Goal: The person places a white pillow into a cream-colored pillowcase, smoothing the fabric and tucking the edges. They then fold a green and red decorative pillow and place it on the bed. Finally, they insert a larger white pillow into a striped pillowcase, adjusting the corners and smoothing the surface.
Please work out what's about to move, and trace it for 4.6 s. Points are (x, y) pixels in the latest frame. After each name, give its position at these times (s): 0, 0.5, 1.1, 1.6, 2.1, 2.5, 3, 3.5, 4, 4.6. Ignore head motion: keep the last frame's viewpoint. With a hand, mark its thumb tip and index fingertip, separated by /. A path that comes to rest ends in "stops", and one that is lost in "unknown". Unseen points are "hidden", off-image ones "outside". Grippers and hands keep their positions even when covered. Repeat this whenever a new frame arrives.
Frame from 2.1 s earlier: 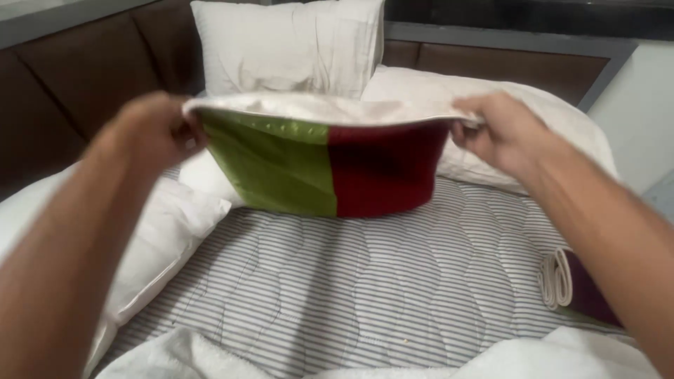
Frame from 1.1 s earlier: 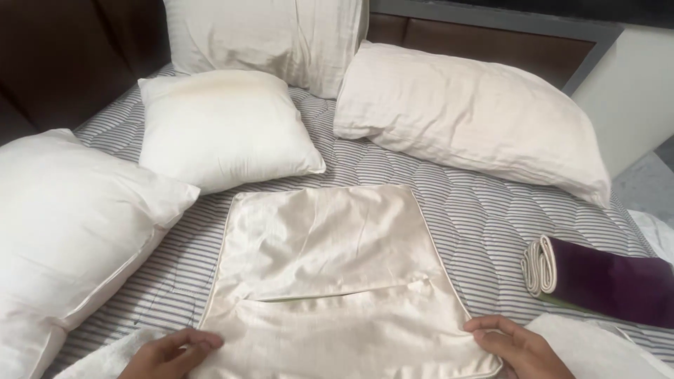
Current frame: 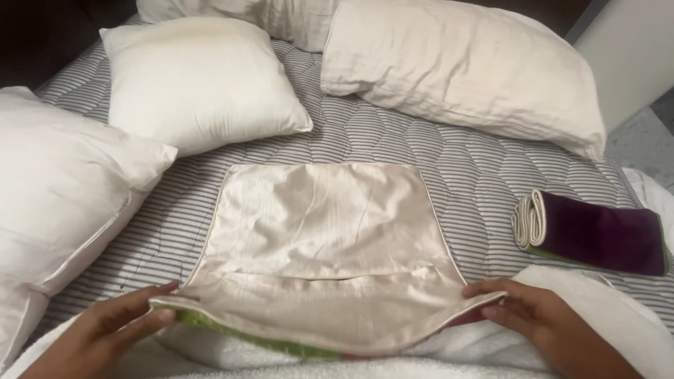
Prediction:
green and red cushion cover: (324, 263) (324, 252) (322, 243) (320, 243) (323, 242) (321, 225) (319, 224) (323, 226) (328, 223) (313, 220)
left hand: (166, 312)/(176, 307) (190, 244)/(186, 257) (205, 230)/(197, 244) (203, 233)/(191, 241) (212, 227)/(195, 235) (210, 204)/(200, 211) (201, 215)/(195, 224) (203, 223)/(195, 230) (212, 218)/(197, 225) (281, 255)/(268, 218)
right hand: (488, 313)/(479, 298) (451, 223)/(446, 231) (420, 203)/(430, 216) (419, 203)/(430, 218) (421, 202)/(436, 209) (418, 184)/(431, 188) (404, 251)/(419, 256) (410, 291)/(422, 293) (517, 252)/(504, 255) (302, 247)/(316, 209)

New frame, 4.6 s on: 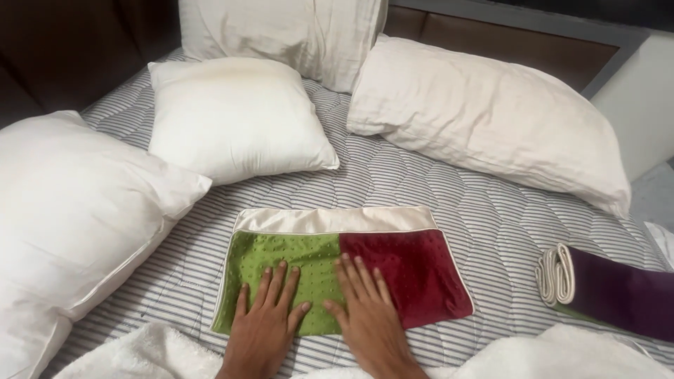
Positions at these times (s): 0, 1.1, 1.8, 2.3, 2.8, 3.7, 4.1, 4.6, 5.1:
green and red cushion cover: (340, 272) (383, 286) (333, 279) (332, 275) (330, 282) (334, 285) (337, 286) (342, 284) (352, 286)
left hand: (306, 305)/(295, 265) (265, 285)/(258, 282) (271, 287)/(272, 289) (256, 269)/(253, 267) (291, 302)/(288, 267) (267, 313)/(291, 277) (265, 322)/(303, 289) (287, 311)/(293, 297) (291, 269)/(291, 289)
right hand: (329, 300)/(344, 261) (499, 279)/(496, 283) (285, 311)/(285, 291) (278, 304)/(284, 282) (344, 293)/(354, 257) (405, 320)/(373, 290) (408, 320)/(373, 289) (405, 317)/(393, 301) (412, 280)/(405, 296)

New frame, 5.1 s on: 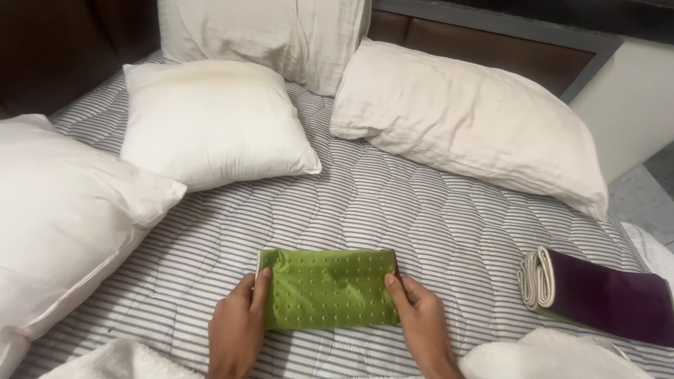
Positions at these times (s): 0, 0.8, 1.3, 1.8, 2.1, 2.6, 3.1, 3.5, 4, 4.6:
green and red cushion cover: (329, 288) (320, 283) (316, 279) (321, 292) (335, 299) (332, 298) (355, 305) (535, 272) (645, 281) (636, 274)
left hand: (265, 273)/(266, 294) (306, 269)/(291, 244) (308, 273)/(299, 242) (312, 276)/(299, 251) (309, 277)/(298, 253) (279, 291)/(251, 279) (295, 291)/(285, 299) (454, 260)/(440, 261) (576, 257)/(557, 256) (598, 280)/(586, 258)
right hand: (389, 280)/(383, 296) (329, 271)/(327, 240) (313, 270)/(323, 242) (319, 279)/(329, 247) (354, 282)/(368, 248) (367, 281)/(382, 248) (399, 281)/(401, 282) (583, 258)/(585, 255) outside (613, 265)/(620, 248)

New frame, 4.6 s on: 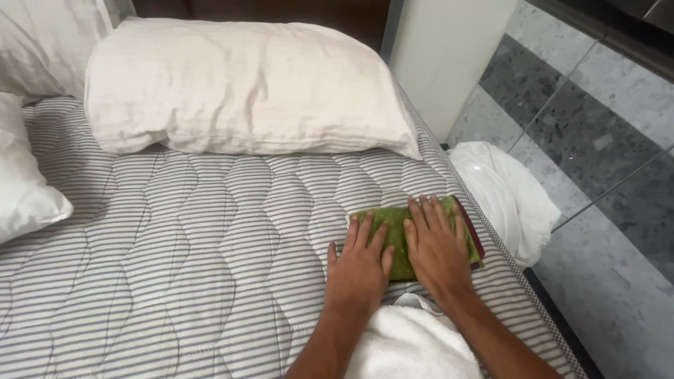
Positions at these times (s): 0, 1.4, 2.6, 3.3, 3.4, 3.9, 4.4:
green and red cushion cover: (405, 240) (407, 252) (385, 202) stops
left hand: (392, 249)/(383, 225) (218, 357)/(214, 316) outside outside outside unknown
right hand: (408, 224)/(414, 201) (342, 242)/(351, 213) (172, 288)/(157, 246) outside outside outside outside

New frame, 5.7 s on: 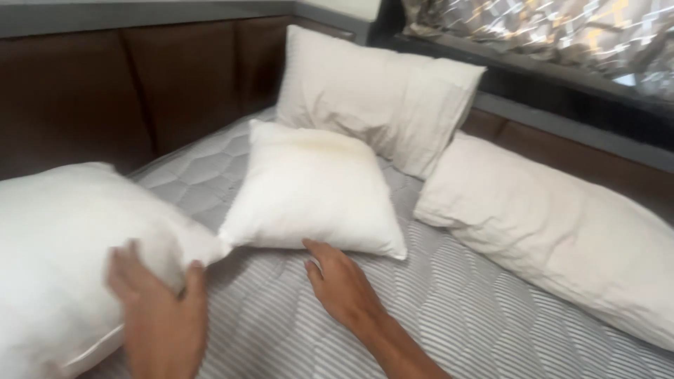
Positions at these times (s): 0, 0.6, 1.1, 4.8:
plump white cushion: (79, 258) hidden hidden (196, 300)
cream striped pillowcase: (553, 232) (553, 232) (538, 221) (416, 335)
left hand: (198, 264)/(127, 244) (444, 234)/(425, 225) (513, 217)/(482, 205) outside
right hand: (310, 263)/(309, 241) (599, 281)/(601, 262) outside outside

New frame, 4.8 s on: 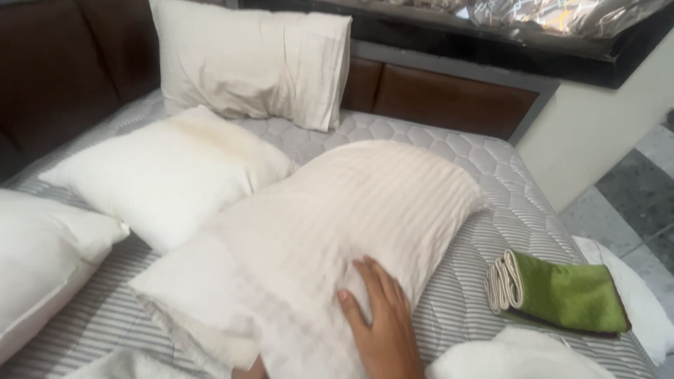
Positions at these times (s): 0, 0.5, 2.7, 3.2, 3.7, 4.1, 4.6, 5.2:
cream striped pillowcase: (321, 247) (339, 230) (353, 256) (344, 251) (347, 239) (342, 246) (348, 240) (373, 214)
large white pillow: (221, 345) (259, 295) hidden hidden hidden outside (287, 366) (304, 321)
left hand: (235, 342)/(245, 335) (333, 257)/(335, 259) unknown
right hand: (345, 294)/(359, 265) (382, 245)/(388, 227) (452, 215)/(457, 223) (359, 218)/(358, 211) (207, 313)/(208, 296) (209, 291)/(215, 288) (224, 258)/(230, 259) (288, 193)/(292, 197)

